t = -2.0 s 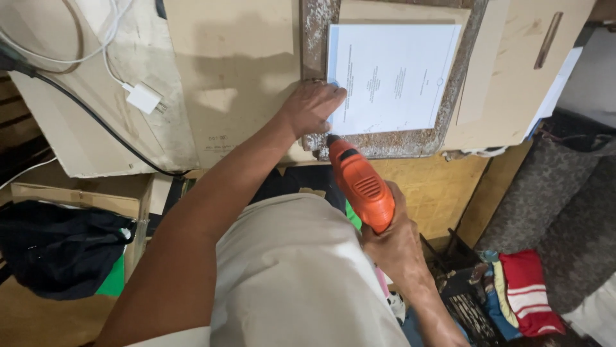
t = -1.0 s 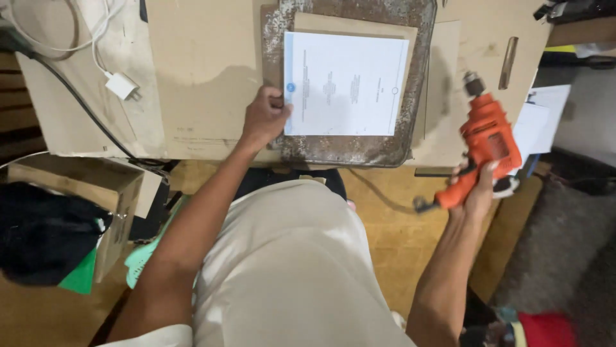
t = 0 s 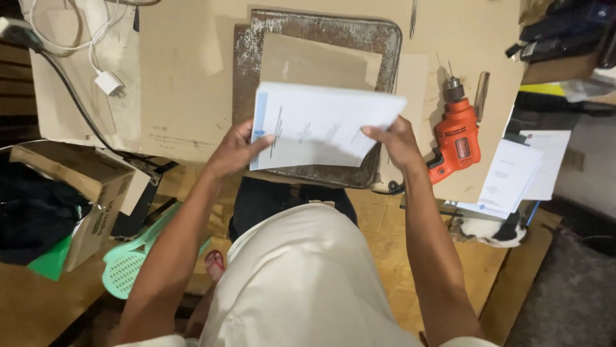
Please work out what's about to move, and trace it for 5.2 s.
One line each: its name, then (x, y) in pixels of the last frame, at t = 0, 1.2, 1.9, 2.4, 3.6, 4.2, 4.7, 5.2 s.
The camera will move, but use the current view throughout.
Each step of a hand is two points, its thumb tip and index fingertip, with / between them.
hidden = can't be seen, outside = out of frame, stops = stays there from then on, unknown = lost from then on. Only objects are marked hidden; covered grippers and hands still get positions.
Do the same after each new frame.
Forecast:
stack of printed white pages with blue header: (322, 125) (322, 113) (321, 121) (315, 119) (332, 116) stops
black ballpoint pen: (413, 18) (413, 18) (413, 18) (413, 18) (378, 55) (344, 52) (341, 50) (336, 49)
left hand: (277, 137)/(275, 132) (275, 105)/(260, 92) (288, 150)/(277, 131) (263, 138)/(258, 120) (280, 95)/(279, 78) (302, 84)/(296, 63) stops
right hand: (364, 137)/(376, 108) (343, 142)/(341, 138) (354, 150)/(351, 142) (332, 159)/(338, 147) (373, 45)/(364, 45) (316, 48)/(314, 40) (310, 56)/(304, 51) (309, 55)/(302, 52)

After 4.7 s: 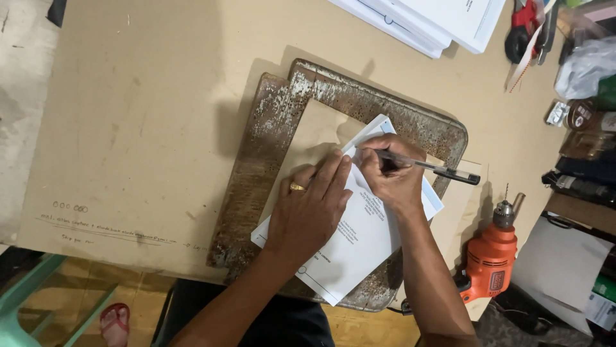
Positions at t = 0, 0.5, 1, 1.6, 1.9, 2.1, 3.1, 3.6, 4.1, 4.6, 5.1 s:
stack of printed white pages with blue header: (352, 212) (352, 211) (351, 211) (354, 212) (365, 213) (365, 212) outside outside stops
black ballpoint pen: (421, 165) (419, 165) (417, 167) (459, 167) (508, 141) (476, 132) (471, 138) stops
stack of printed white pages with blue header: (495, 280) (495, 280) (495, 280) (495, 280) (495, 280) (495, 280) (495, 280) (495, 280) (495, 280) (495, 280) (479, 269)
left hand: (348, 191)/(348, 160) (347, 190)/(347, 159) (347, 190)/(347, 158) (343, 201)/(338, 165) (320, 245)/(291, 196) (318, 242)/(289, 199) outside outside (342, 130)/(357, 97) (447, 274)/(493, 292) (422, 260)/(431, 233)
right hand: (364, 152)/(359, 144) (365, 152)/(358, 147) (364, 153)/(358, 146) (413, 144)/(412, 138) (475, 161)/(466, 175) (476, 172)/(485, 167) outside (314, 310)/(313, 297) (378, 341)/(378, 330) (474, 309)/(474, 306) (474, 295)/(477, 299)

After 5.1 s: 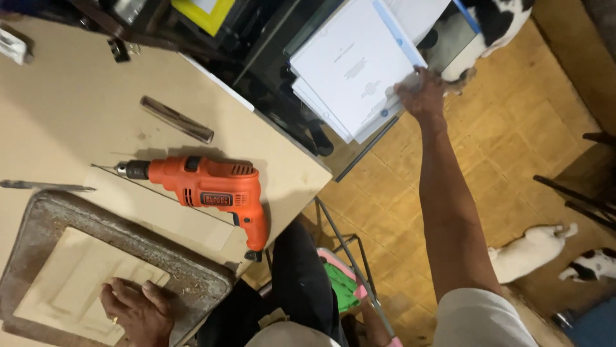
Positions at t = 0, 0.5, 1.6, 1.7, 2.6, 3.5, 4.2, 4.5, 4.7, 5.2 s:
stack of printed white pages with blue header: (354, 69) (349, 76) (122, 320) (125, 321) outside (83, 331) (104, 308) (106, 305) (116, 306) (73, 342)
left hand: (146, 287)/(113, 282) (147, 289)/(115, 285) (105, 336)/(102, 311) (108, 323)/(116, 301) outside outside (169, 338)/(153, 330) (153, 343)/(152, 338) outside outside
right hand: (394, 85)/(416, 71) (391, 95)/(396, 83) (142, 293)/(169, 262) (125, 307)/(156, 267) (32, 336)/(33, 316) (80, 269)/(70, 266) (178, 287)/(178, 276) (176, 289)/(174, 280) (151, 323)/(145, 318) outside

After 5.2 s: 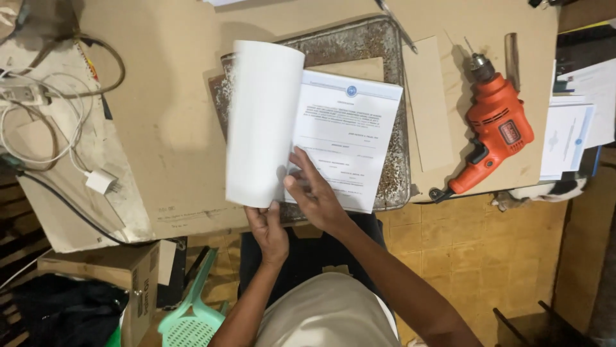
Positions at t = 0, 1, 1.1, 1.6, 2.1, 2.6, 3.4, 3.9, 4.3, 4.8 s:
stack of printed white pages with blue header: (339, 142) (337, 144) (338, 144) (339, 143) (340, 143) (338, 140) (328, 145) (330, 159) (341, 211) (329, 127)
left hand: (275, 201)/(266, 191) (272, 200)/(258, 183) (272, 199)/(259, 183) (273, 199)/(259, 182) (271, 198)/(262, 183) (321, 215)/(319, 207) (331, 214)/(329, 209) (326, 225)/(322, 218) (294, 230)/(290, 219) (270, 139)/(239, 112)
right hand: (288, 179)/(298, 148) (331, 158)/(350, 128) (341, 159)/(362, 128) (350, 157)/(374, 130) (315, 163)/(329, 131) (370, 123)/(359, 116) (346, 79)/(367, 84) (349, 134)/(352, 118) (399, 203)/(403, 200) (393, 115)/(398, 95)

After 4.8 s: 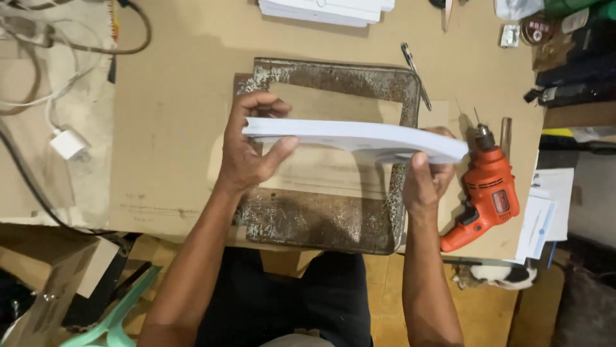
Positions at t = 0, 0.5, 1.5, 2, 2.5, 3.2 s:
stack of printed white pages with blue header: (354, 140) (354, 132) (345, 128) (399, 107) (381, 122) (390, 115)
left hand: (293, 135)/(269, 99) (300, 127)/(276, 83) (286, 129)/(275, 101) (329, 116)/(320, 83) (312, 122)/(303, 91) (384, 106)/(398, 91)
right hand: (418, 145)/(424, 128) (416, 158)/(437, 121) (354, 138)/(351, 115) (422, 138)/(421, 131) (411, 143)/(411, 130) (394, 155)/(403, 143)

